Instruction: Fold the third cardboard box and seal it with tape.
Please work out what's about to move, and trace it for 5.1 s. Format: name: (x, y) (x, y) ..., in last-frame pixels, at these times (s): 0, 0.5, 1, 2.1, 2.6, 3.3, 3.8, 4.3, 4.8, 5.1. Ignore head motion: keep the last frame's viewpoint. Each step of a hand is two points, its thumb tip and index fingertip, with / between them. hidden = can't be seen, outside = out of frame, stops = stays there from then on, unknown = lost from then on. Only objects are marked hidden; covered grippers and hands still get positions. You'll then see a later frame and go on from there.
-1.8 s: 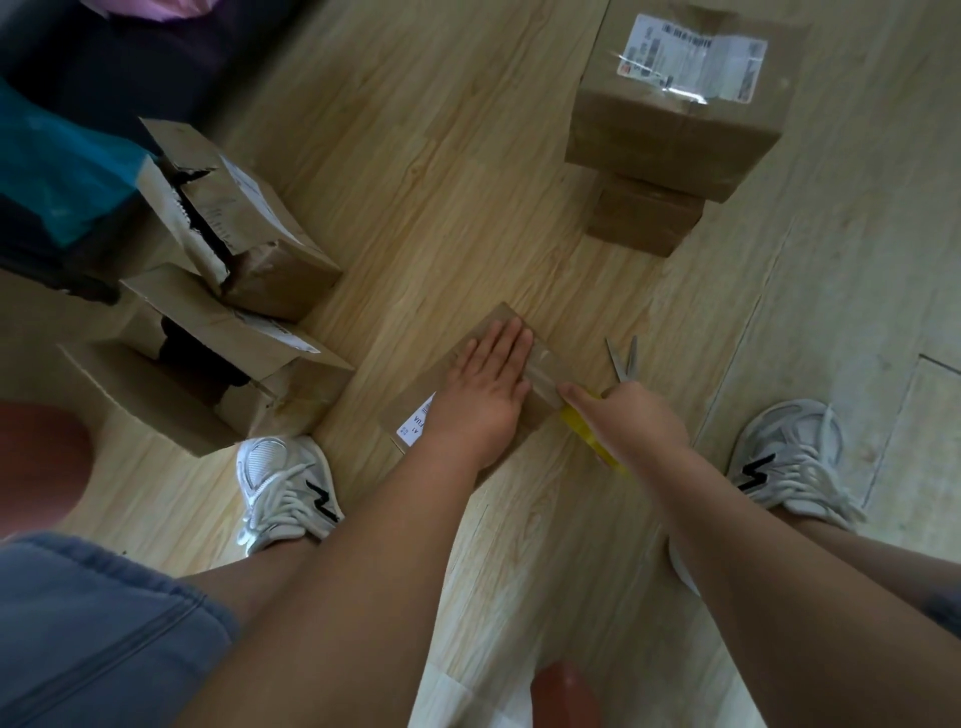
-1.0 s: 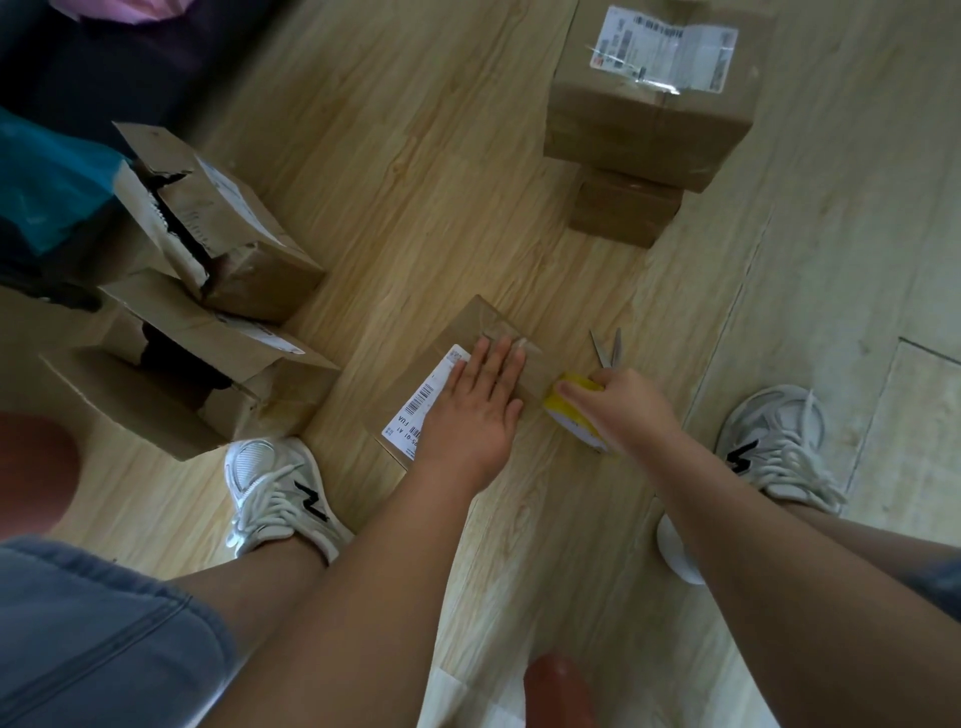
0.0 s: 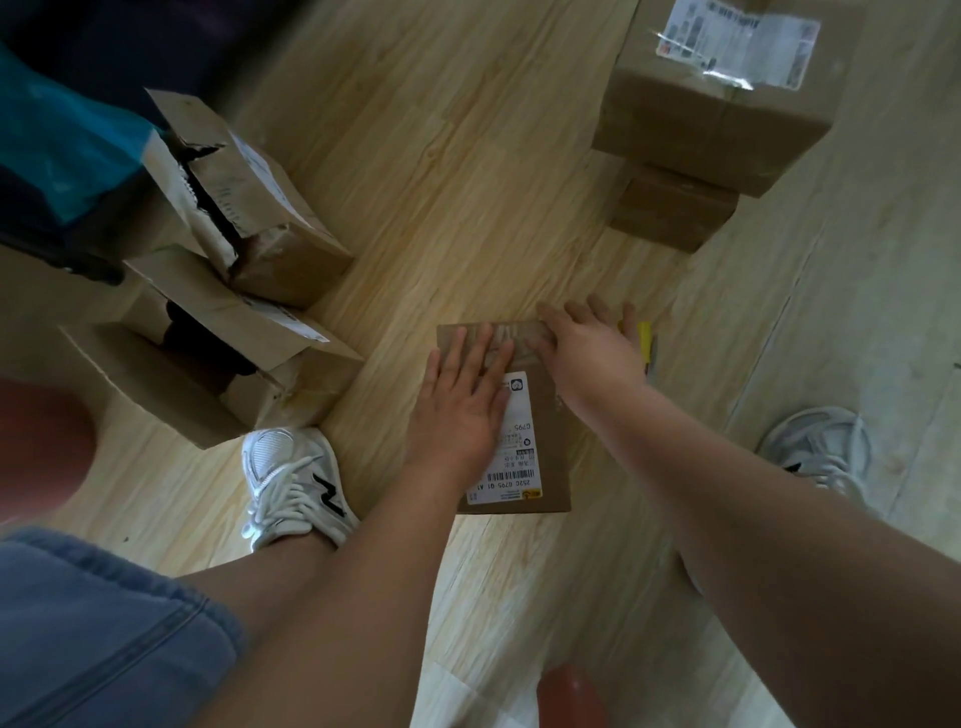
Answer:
cardboard box with white and yellow label: (503, 420) (495, 427) (505, 429) (506, 453) (501, 449) (514, 464) stops
yellow tape roll: (643, 345) (585, 335) (583, 331) (559, 327) (559, 327) (559, 327) (559, 327) (557, 321) (549, 314) (551, 286)
black-handled scissors: (646, 373) (646, 373) (646, 373) (654, 404) (644, 405) (600, 441) (570, 395) (572, 387) (559, 408) (565, 406)
left hand: (503, 381)/(502, 328) (497, 383)/(485, 340) (521, 382)/(533, 320) (504, 396)/(508, 344) (505, 385)/(505, 352) (481, 356)/(492, 336) (507, 301)/(513, 298) (542, 312)/(537, 298) (544, 310)/(538, 295) (544, 288)/(536, 272)
right hand: (534, 332)/(545, 296) (629, 317)/(667, 295) (570, 331)/(609, 283) (637, 427)/(671, 438) (632, 427)/(644, 442) (576, 444)/(587, 484) (542, 392)/(565, 436) (541, 389)/(573, 431) (525, 419)/(558, 451) (529, 413)/(573, 440)

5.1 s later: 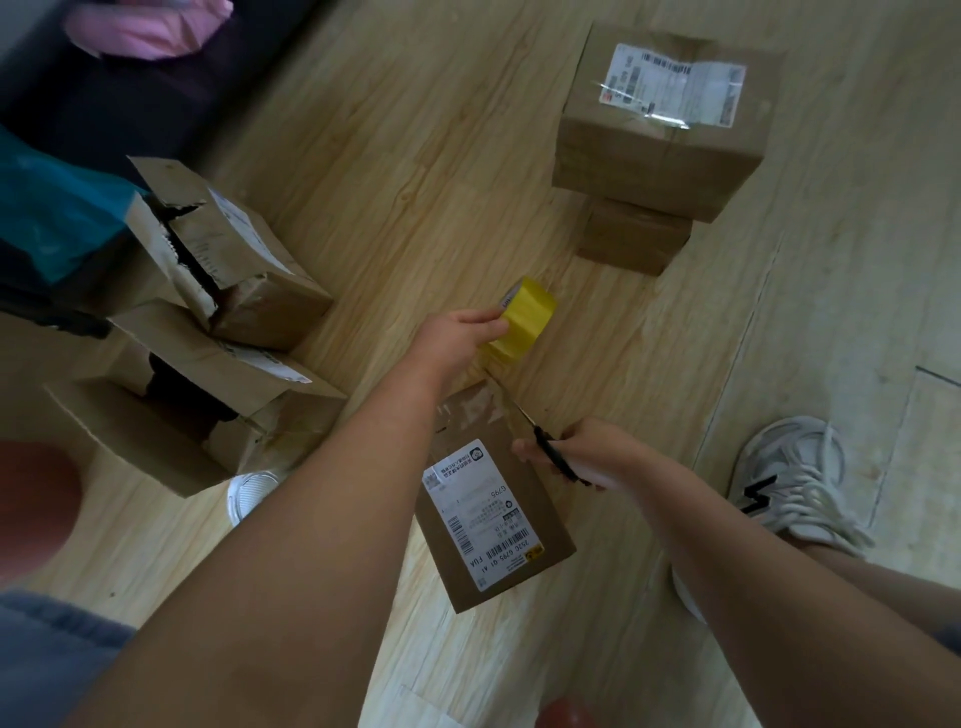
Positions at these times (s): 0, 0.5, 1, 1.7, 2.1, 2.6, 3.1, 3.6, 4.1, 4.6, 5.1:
cardboard box with white and yellow label: (486, 501) (486, 501) (486, 501) (486, 501) (486, 501) (493, 503) (486, 497) (487, 459) (489, 454) (482, 472) (545, 336)
yellow tape roll: (520, 318) (510, 331) (534, 319) (612, 290) (622, 308) stops
black-handled scissors: (538, 434) (597, 420) (619, 445) stops
left hand: (513, 320)/(505, 305) (501, 336)/(493, 322) (523, 329)/(515, 310) (537, 304)/(547, 301) (498, 315)/(520, 311) (452, 413)/(450, 384) (469, 440)/(449, 388) (429, 400)/(393, 364) (416, 398)/(420, 389) (417, 422)/(400, 407) (440, 339)/(410, 339)
right hand: (507, 442)/(554, 465) (594, 445)/(616, 456) (616, 409)/(619, 414) (616, 307)/(612, 296) (634, 334)/(614, 328) (547, 388)/(533, 379) (516, 417)/(502, 382) (527, 395)/(516, 376) (512, 383)/(524, 364) (538, 486)/(561, 503) (626, 339)/(668, 315)

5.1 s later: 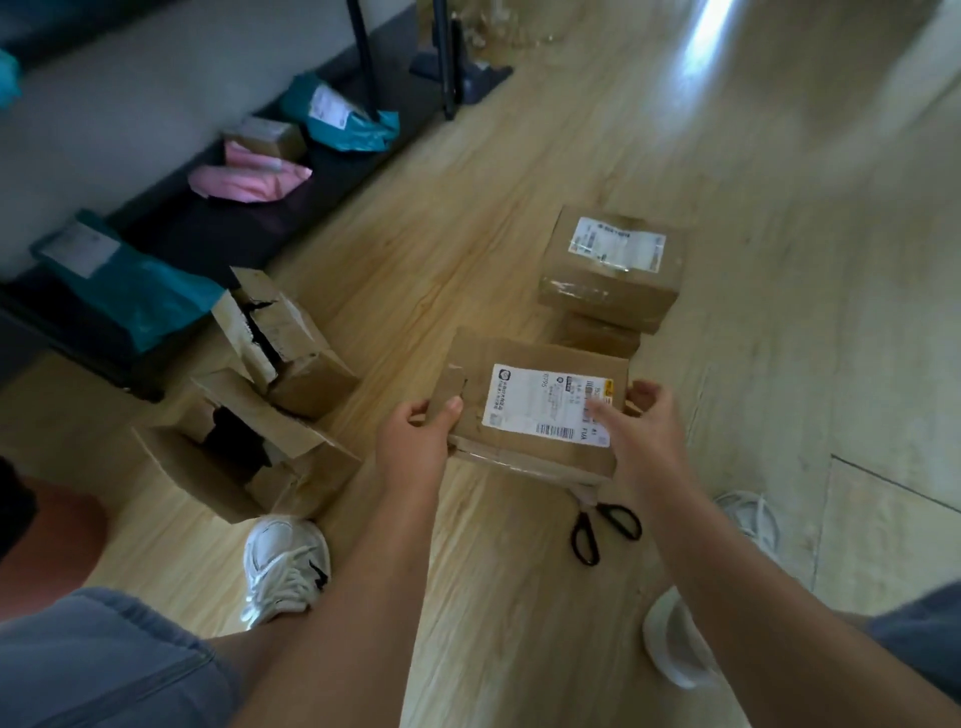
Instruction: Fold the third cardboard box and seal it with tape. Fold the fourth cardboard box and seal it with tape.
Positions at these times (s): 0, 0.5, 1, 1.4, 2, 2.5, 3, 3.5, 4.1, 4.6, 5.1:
cardboard box with white and yellow label: (533, 405) (645, 194) (653, 203) (649, 213) stops
narrow brown cardboard box: (252, 450) (252, 450) (252, 450) (252, 450) (258, 436) (274, 437) (378, 467) (483, 466) (489, 453) (495, 450) (484, 459)
small white oval object: hidden hidden hidden hidden hidden (257, 452) (356, 485) (479, 488) (487, 477) (486, 474) hidden
left hand: (457, 395)/(434, 397) (563, 196)/(549, 209) (576, 223)/(553, 208) (499, 248)/(485, 226) (198, 459)/(175, 438) (240, 490)/(253, 493) (341, 534)/(340, 522) (429, 514)/(432, 504) (432, 463)/(448, 468) (434, 464)/(462, 471) (471, 497)/(450, 486)
right hand: (589, 401)/(619, 387) (704, 201)/(728, 185) (712, 194)/(747, 180) (659, 160)/(667, 137) (320, 375)/(332, 359) (292, 442)/(305, 419) (424, 471)/(421, 462) (535, 492)/(523, 487) (528, 481)/(521, 453) (533, 470)/(531, 457) (519, 503)/(500, 469)

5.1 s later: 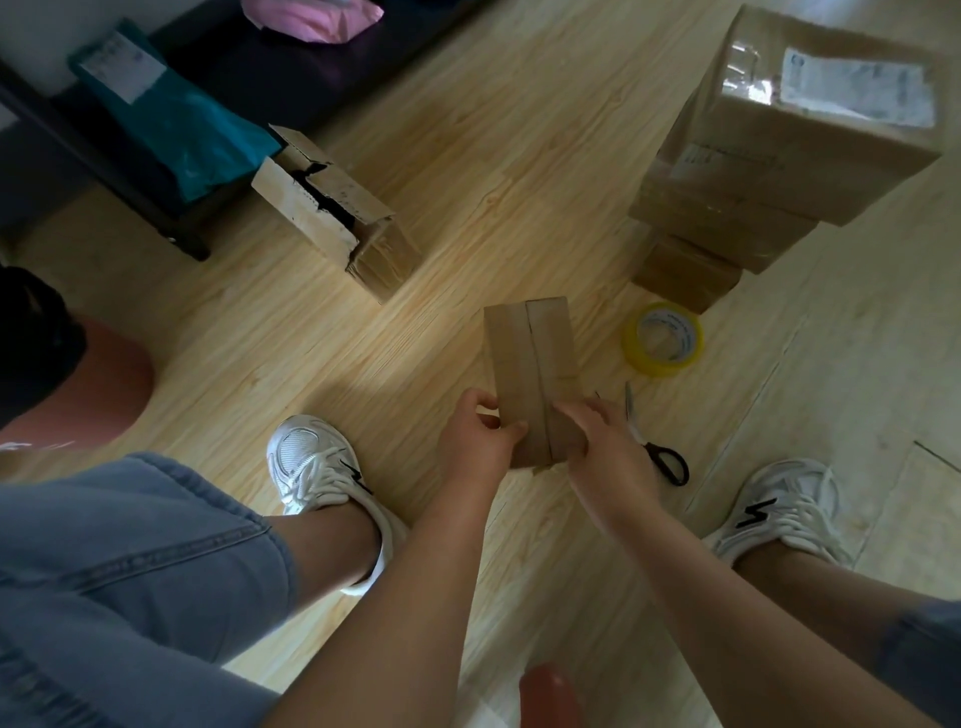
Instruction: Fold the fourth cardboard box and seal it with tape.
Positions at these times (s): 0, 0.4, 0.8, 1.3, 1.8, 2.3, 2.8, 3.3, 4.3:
narrow brown cardboard box: (535, 383) (546, 379) (565, 370) (563, 352) (565, 365) (526, 370) (516, 371) (528, 363) (490, 378)
left hand: (526, 418)/(505, 404) (493, 412)/(505, 406) (536, 398)/(541, 422) (515, 386)/(513, 393) (519, 380)/(510, 392) (466, 377)/(469, 384) (471, 368)/(448, 349) (502, 384)/(489, 364) (398, 379)/(358, 366)
right hand: (576, 433)/(560, 395) (567, 433)/(582, 390) (594, 423)/(609, 378) (617, 414)/(618, 376) (628, 426)/(621, 391) (600, 403)/(582, 391) (566, 408)/(553, 415) (547, 382)/(555, 387) (559, 407)/(588, 391)

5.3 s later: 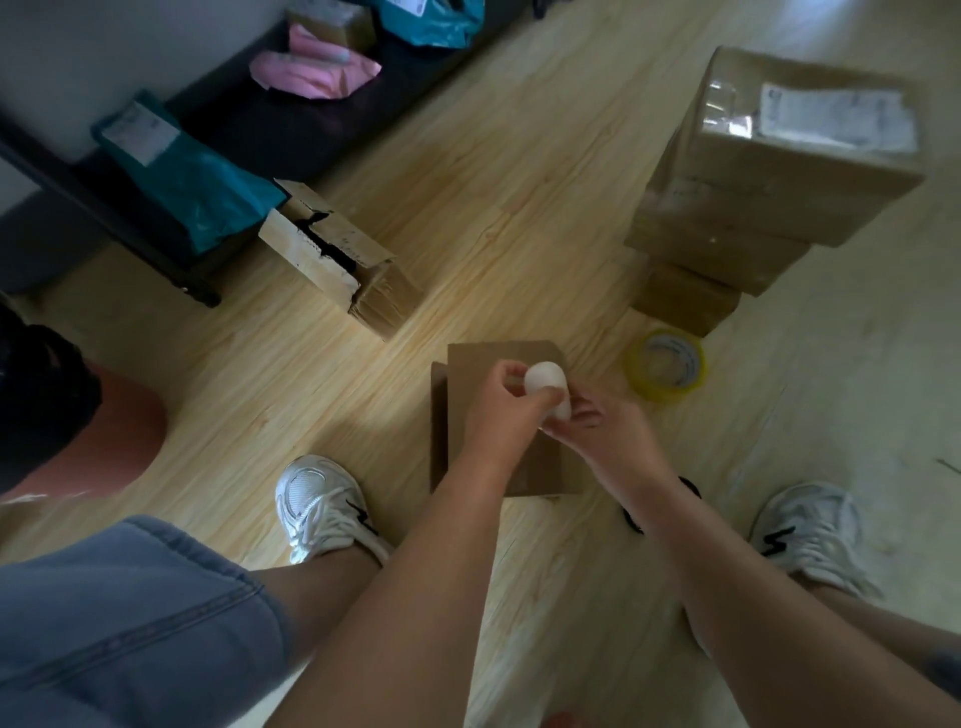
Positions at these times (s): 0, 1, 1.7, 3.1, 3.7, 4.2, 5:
narrow brown cardboard box: (488, 416) (545, 403) (511, 415) (495, 397) (494, 401) (514, 396) (528, 394)
small white oval object: (547, 389) (632, 394) (551, 401) hidden hidden hidden hidden
left hand: (560, 384)/(537, 367) (493, 426)/(508, 438) (511, 391)/(482, 405) (459, 390)/(463, 431) (454, 385)/(456, 431) (471, 381)/(486, 377) (519, 412)/(507, 350)
right hand: (538, 419)/(547, 397) (635, 400)/(623, 397) (553, 405)/(560, 399) (494, 401)/(497, 407) (534, 446)/(502, 400) (550, 407)/(559, 370) (557, 410)/(556, 395)

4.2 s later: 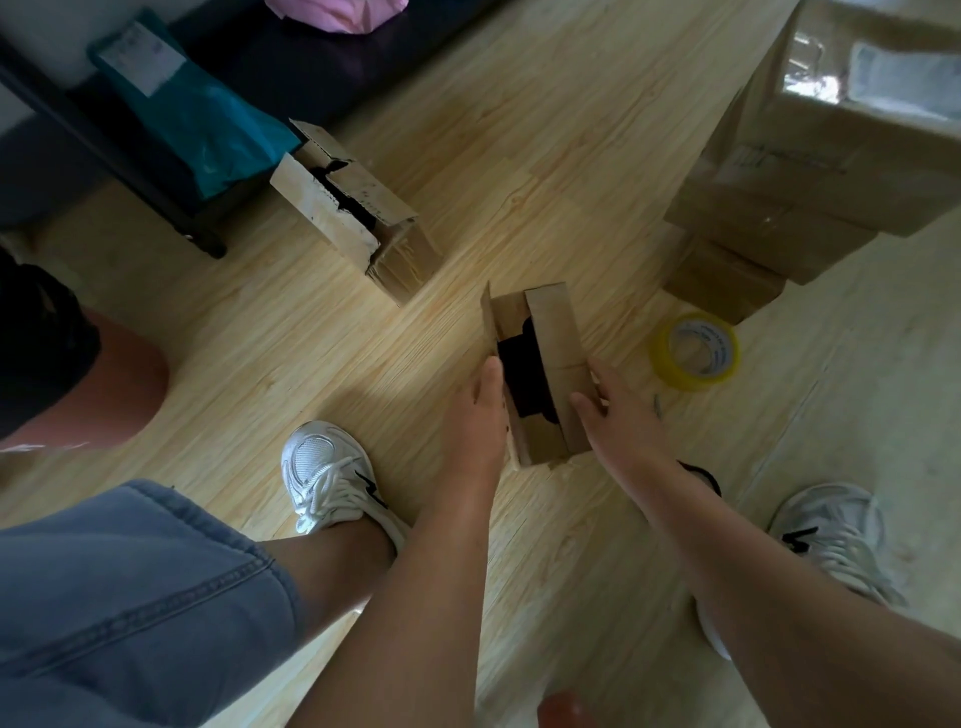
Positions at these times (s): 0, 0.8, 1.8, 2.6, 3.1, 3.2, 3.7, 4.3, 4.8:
yellow tape roll: (695, 351) (695, 351) (680, 354) (690, 350) (655, 339) (645, 335) (663, 364) (650, 378) (632, 384)
narrow brown cardboard box: (541, 375) (561, 370) (577, 365) (665, 522) stops
left hand: (498, 356)/(511, 353) (544, 392)/(536, 325) (552, 401)/(563, 365) (664, 330)/(657, 310) (609, 296)/(607, 292) (595, 296)/(592, 297) (641, 312)/(649, 284) (631, 313)/(630, 314) (561, 302)/(574, 316)
right hand: (577, 388)/(588, 350) (584, 393)/(582, 376) (702, 371)/(694, 349) (723, 353)/(701, 324) (731, 375)/(674, 342) (720, 406)/(664, 349) (688, 402)/(662, 366) (675, 410)/(650, 380) (678, 432)/(644, 384)

